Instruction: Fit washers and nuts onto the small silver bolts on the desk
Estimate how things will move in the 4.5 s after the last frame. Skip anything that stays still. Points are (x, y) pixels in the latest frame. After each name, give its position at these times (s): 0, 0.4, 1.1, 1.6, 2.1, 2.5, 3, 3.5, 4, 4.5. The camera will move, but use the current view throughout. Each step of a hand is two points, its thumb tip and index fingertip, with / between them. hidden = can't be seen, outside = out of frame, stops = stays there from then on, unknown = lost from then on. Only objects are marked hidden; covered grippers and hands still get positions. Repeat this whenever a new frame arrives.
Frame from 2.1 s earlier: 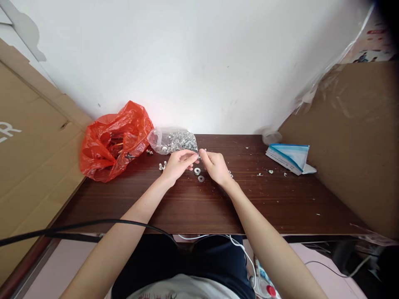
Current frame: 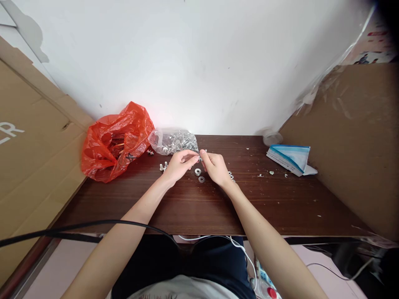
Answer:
left hand: (202, 158)/(201, 158) (202, 159)/(201, 158) (203, 159)/(201, 157) (201, 157)/(200, 153) (198, 154)/(197, 152) (196, 151)/(196, 152) (199, 154)/(198, 154) stops

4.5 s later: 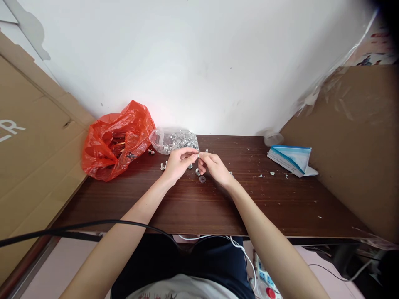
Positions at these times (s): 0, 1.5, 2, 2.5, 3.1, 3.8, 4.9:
left hand: (200, 156)/(199, 153) (197, 156)/(193, 155) (196, 155)/(191, 154) (195, 153)/(191, 152) (197, 156)/(197, 151) (195, 157)/(197, 154) (195, 163)/(203, 165)

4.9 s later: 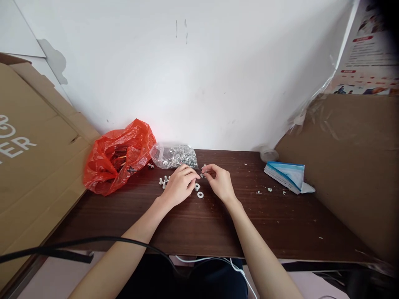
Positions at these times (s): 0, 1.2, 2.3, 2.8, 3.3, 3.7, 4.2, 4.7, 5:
small silver bolt with washer: hidden (187, 178) hidden (190, 170) stops
flat silver washer: hidden hidden (199, 184) (199, 183) (199, 183) (196, 180) (187, 182) stops
left hand: (194, 178)/(202, 180) (185, 177)/(189, 176) (182, 174)/(193, 174) (174, 172)/(178, 174) (177, 179)/(181, 179) (184, 183)/(192, 178) (187, 186)/(188, 183) (185, 181)/(184, 181) (183, 183)/(183, 184)
right hand: (205, 173)/(202, 171) (212, 181)/(199, 185) (204, 180)/(198, 180) (203, 183)/(198, 182) (202, 182)/(199, 183) (199, 179)/(196, 180) (191, 181)/(190, 182) (189, 183)/(186, 185) (190, 184)/(186, 186)

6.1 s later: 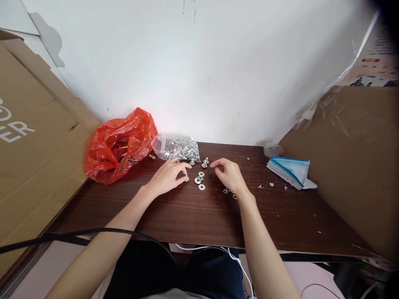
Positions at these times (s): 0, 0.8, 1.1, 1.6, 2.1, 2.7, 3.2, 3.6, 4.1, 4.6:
small silver bolt: (186, 179) (186, 178) (187, 178) (187, 178) (188, 179) (188, 180) (187, 181) (187, 180) (187, 180) (195, 170)
flat silver washer: (186, 179) (186, 179) (187, 179) (187, 179) (188, 180) hidden hidden hidden hidden (195, 171)
small silver hex nut: hidden (228, 181) (226, 180) (221, 172) (196, 172) (188, 177) (187, 179) (187, 178) (187, 178) (196, 168)
left hand: (186, 177)/(192, 169) (185, 177)/(190, 171) (185, 178)/(191, 172) (186, 178)/(191, 174) (187, 179)/(193, 168) (187, 181)/(195, 163) (186, 181)/(195, 161) (186, 179)/(195, 162) (184, 178)/(195, 162) (193, 176)/(195, 169)
right hand: (216, 169)/(209, 168) (237, 185)/(225, 182) (232, 183)/(221, 179) (223, 170)/(218, 172) (197, 173)/(194, 171) (189, 180)/(186, 178) (189, 179)/(185, 181) (189, 179)/(185, 181) (190, 180)/(188, 181) (198, 165)/(201, 165)

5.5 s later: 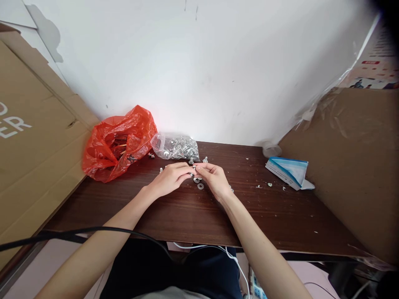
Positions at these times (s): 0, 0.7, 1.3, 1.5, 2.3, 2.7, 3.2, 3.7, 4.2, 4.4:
left hand: (191, 174)/(198, 175) (194, 174)/(197, 174) (194, 177)/(198, 179) (194, 176)/(197, 177) (192, 174)/(197, 174) (194, 179)/(197, 183) (192, 175)/(194, 177) (193, 176)/(196, 180) (193, 179)/(199, 173) (193, 175)/(197, 166)
right hand: (195, 167)/(193, 165) (197, 167)/(197, 166) (193, 166)/(197, 175) (199, 163)/(200, 183) (198, 165)/(199, 175) (196, 168)/(200, 183) (194, 171)/(191, 168) (196, 169)/(198, 181) (199, 164)/(202, 177) (199, 163)/(202, 178)

